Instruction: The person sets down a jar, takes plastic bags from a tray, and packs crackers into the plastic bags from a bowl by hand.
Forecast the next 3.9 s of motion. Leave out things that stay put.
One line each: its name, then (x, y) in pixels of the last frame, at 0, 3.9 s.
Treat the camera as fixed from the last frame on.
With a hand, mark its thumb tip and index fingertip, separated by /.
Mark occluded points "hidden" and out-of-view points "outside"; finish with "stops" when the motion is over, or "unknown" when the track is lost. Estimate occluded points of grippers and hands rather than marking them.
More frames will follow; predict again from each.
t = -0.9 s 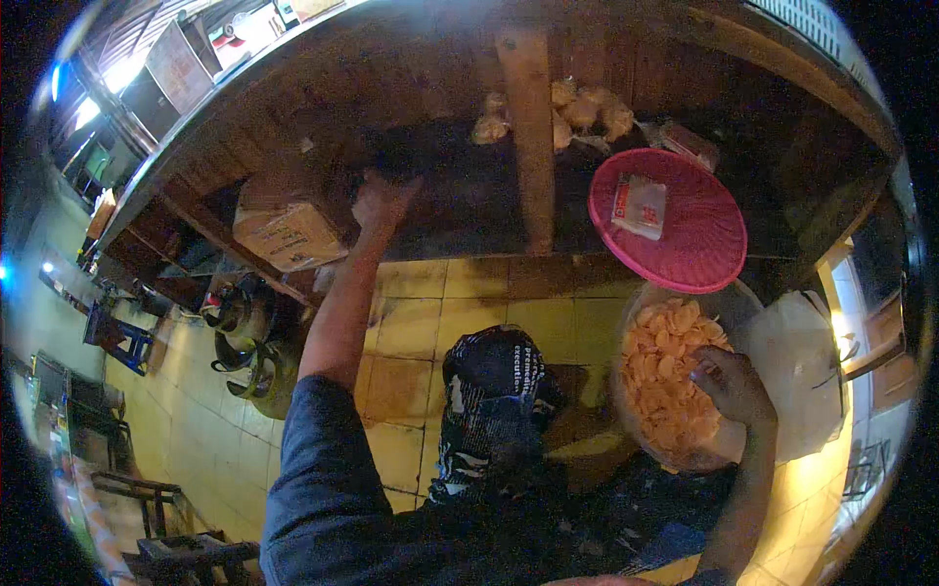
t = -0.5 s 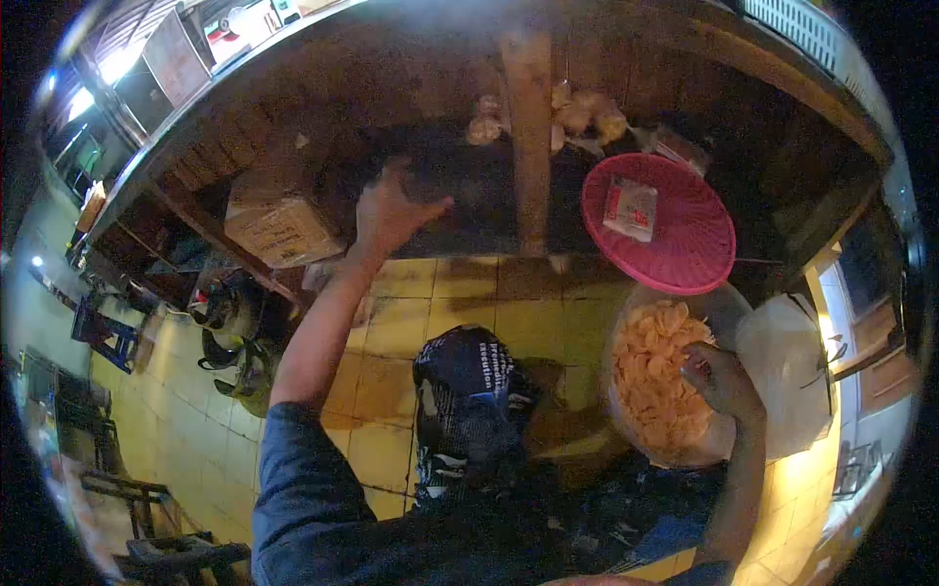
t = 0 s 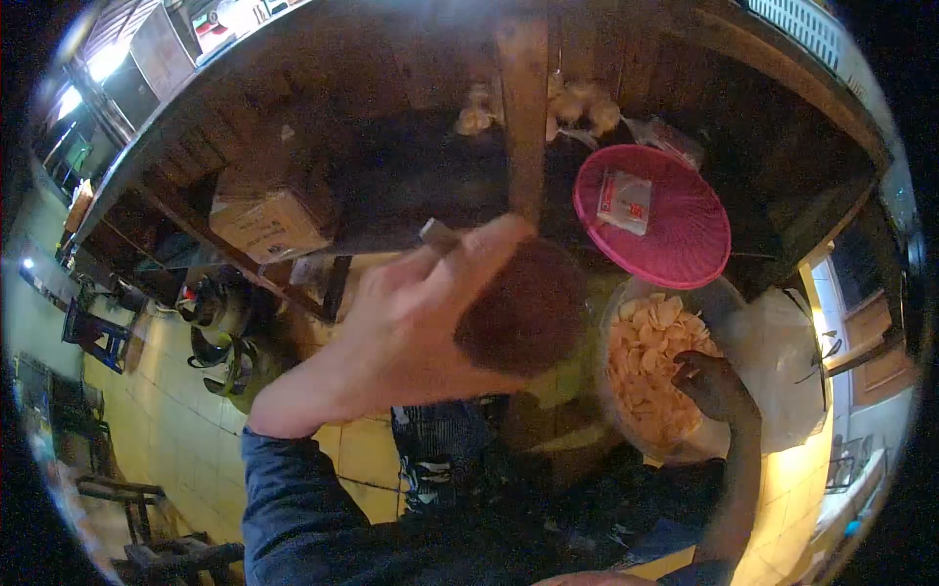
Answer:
dark jar: (522, 308) (568, 477)
left hand: (526, 367)/(513, 227) (599, 493)/(599, 330)

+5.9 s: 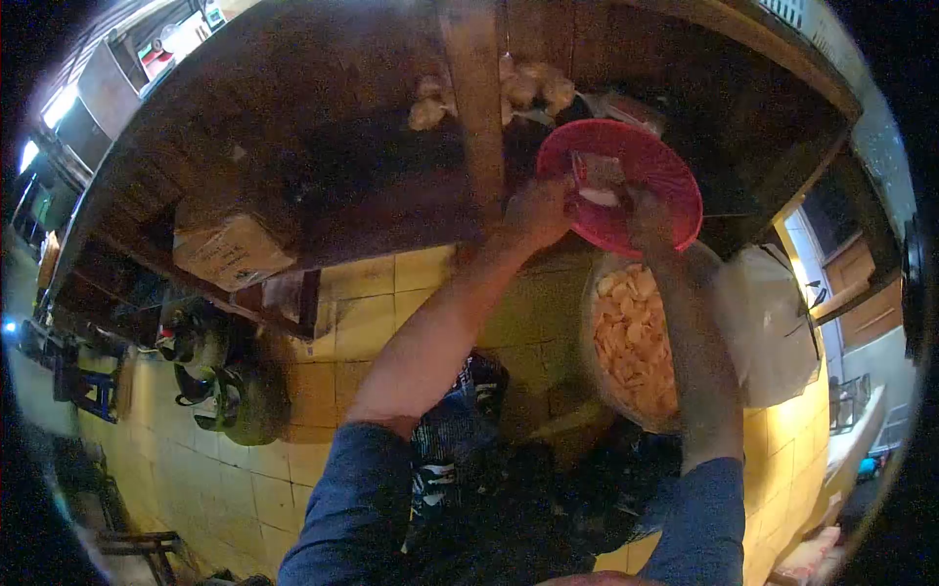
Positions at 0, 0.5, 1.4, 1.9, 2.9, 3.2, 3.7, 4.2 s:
pack of plastic bags with red label: (596, 179) (635, 215) (631, 201) (641, 209) (630, 214) stops
clear plastic bag: hidden hidden hidden hidden (673, 280) (662, 258) (661, 257) (685, 257)
left hand: (573, 210)/(571, 195) (632, 216)/(638, 197) (634, 217)/(646, 205) (632, 223)/(645, 207) (665, 258)/(663, 251) (647, 228)/(645, 224) (631, 230)/(624, 220) (700, 298)/(696, 278)
right hand: (622, 196)/(621, 193) (646, 219)/(641, 207) (651, 232)/(649, 220) (645, 225)/(643, 216) (699, 246)/(700, 236) (698, 285)/(706, 240) (706, 284)/(699, 270) (696, 257)/(680, 268)

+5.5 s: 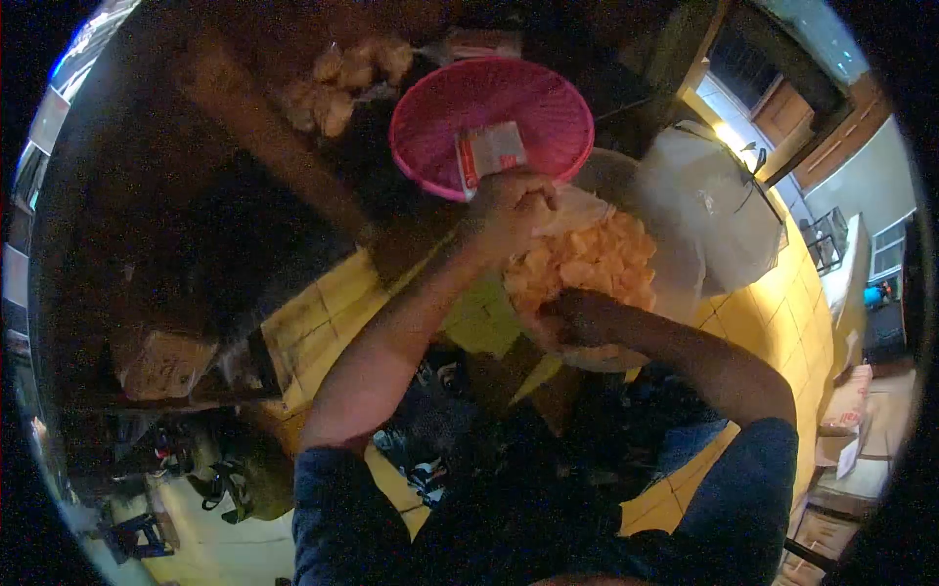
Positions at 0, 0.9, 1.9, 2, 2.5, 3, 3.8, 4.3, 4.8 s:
clear plastic bag: (569, 209) (588, 212) (577, 234) (569, 229) (566, 239) (562, 242) (587, 262) (565, 233) (546, 218)
left hand: (539, 200)/(549, 201) (601, 243)/(589, 180) (561, 219)/(570, 199) (553, 206)/(560, 194) (543, 217)/(552, 214) (543, 224)/(549, 214) (595, 291)/(595, 226) (574, 240)/(562, 198) (537, 182)/(540, 172)
right hand: (557, 340)/(543, 317) (604, 206)/(587, 194) (612, 227)/(604, 189) (601, 265)/(604, 225) (581, 357)/(570, 338) (593, 337)/(578, 324) (595, 278)/(583, 261) (594, 209)/(585, 201) (559, 356)/(548, 348)

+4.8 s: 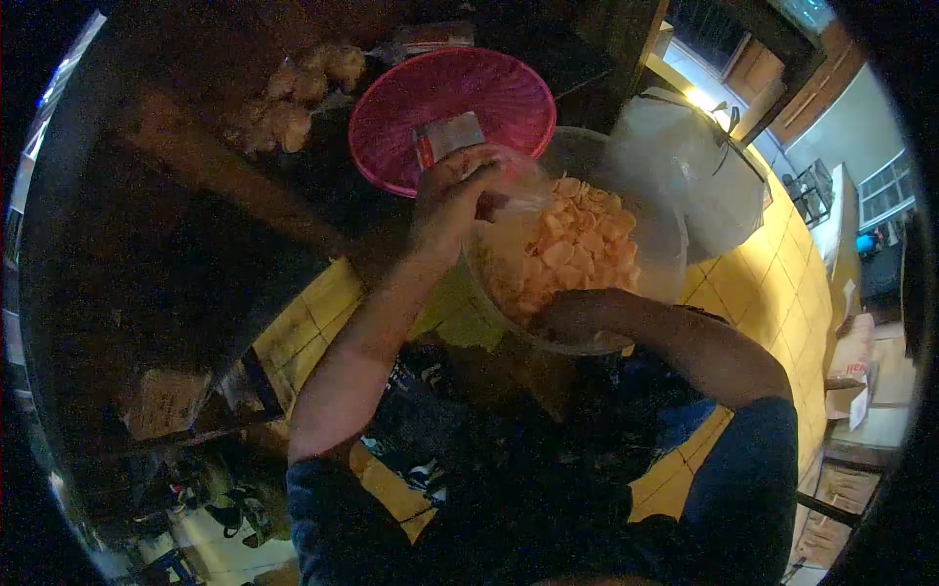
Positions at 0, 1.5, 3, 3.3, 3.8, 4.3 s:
clear plastic bag: (512, 205) (543, 216) (561, 196) (520, 219) (452, 152) (506, 222)
left hand: (498, 169)/(501, 159) (533, 201)/(536, 173) (552, 224)/(560, 242) (530, 193)/(574, 206) (489, 168)/(504, 194) (546, 244)/(555, 267)
right hand: (549, 341)/(536, 334) (551, 214)/(552, 159) (563, 159)/(555, 151) (543, 250)/(522, 200) (585, 145)/(564, 165) (536, 221)/(520, 215)

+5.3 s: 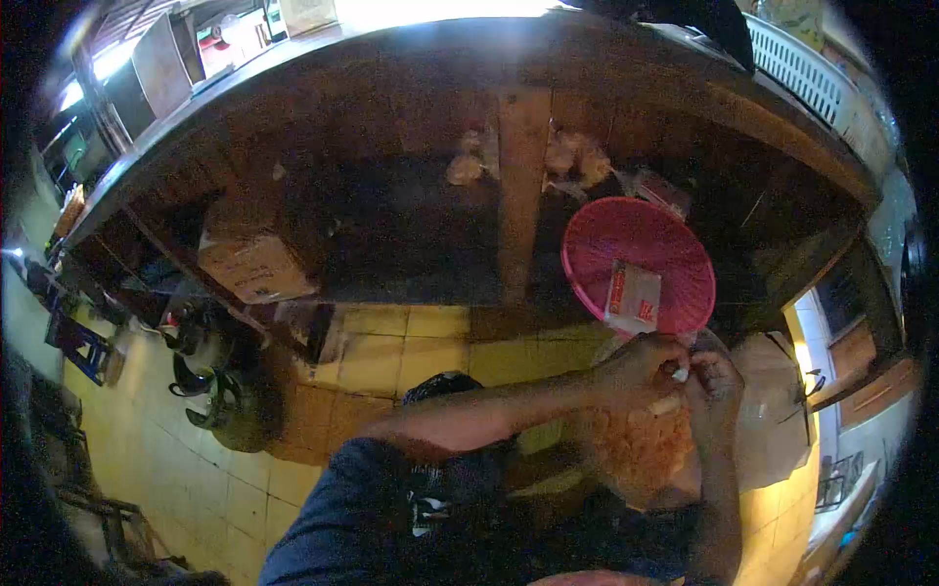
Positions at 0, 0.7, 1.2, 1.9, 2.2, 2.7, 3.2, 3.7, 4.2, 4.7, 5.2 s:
clear plastic bag: (668, 384) (694, 372) (668, 400) (669, 373) (662, 399) (653, 344) (536, 178) stops
single round cracker: hidden hidden hidden hidden hidden hidden hidden hidden (685, 411) (678, 564) hidden
left hand: (672, 392)/(678, 377) (683, 379)/(692, 365) (667, 387)/(667, 366) (664, 374)/(671, 359) (671, 383)/(677, 373) (640, 352)/(647, 336) (616, 318)/(624, 296) (635, 314)/(634, 308) (636, 315)/(647, 308) (625, 325)/(638, 320) (636, 313)/(644, 303)
right hand: (687, 376)/(694, 361) (699, 364)/(701, 364) (679, 385)/(705, 365) (671, 389)/(677, 368) (686, 374)/(680, 370) (680, 450)/(677, 441) (600, 465)/(604, 449) (620, 471)/(620, 461) (695, 419)/(707, 394) (723, 540)/(706, 530) (702, 366)/(701, 362)

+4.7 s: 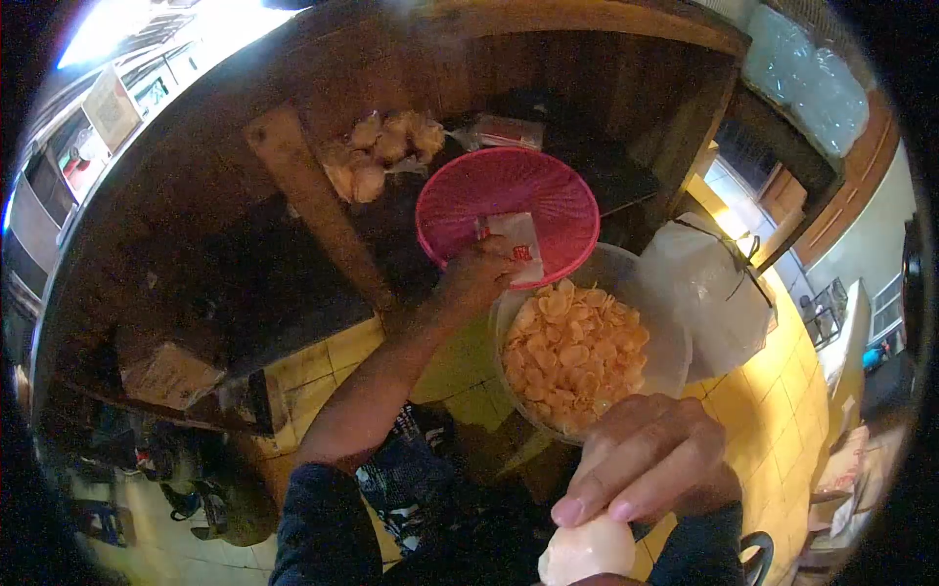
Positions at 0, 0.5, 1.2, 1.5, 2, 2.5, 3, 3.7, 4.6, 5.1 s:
pack of plastic bags with red label: (511, 246) (506, 243) (517, 246) (515, 245) (507, 224) stops
clear plastic bag: hidden hidden hidden (539, 280) (569, 285) (583, 340) (575, 303) (522, 277) (461, 281) (451, 282)
left hand: (507, 279)/(519, 267) (510, 263)/(514, 250) (522, 282)/(533, 264) (527, 277)/(533, 256) (490, 244)/(490, 233) (551, 304)/(552, 294) (504, 278)/(504, 263) (587, 312)/(582, 309) (508, 283)/(516, 286) (514, 290)/(516, 287)
right hand: (647, 509)/(612, 507) (576, 297)/(574, 293) (554, 282)/(545, 264) (555, 273)/(554, 262) (637, 247)/(630, 256) (602, 286)/(607, 284) (652, 280)/(650, 267) (575, 285)/(593, 270) (551, 427)/(559, 378) (551, 411)/(547, 388)

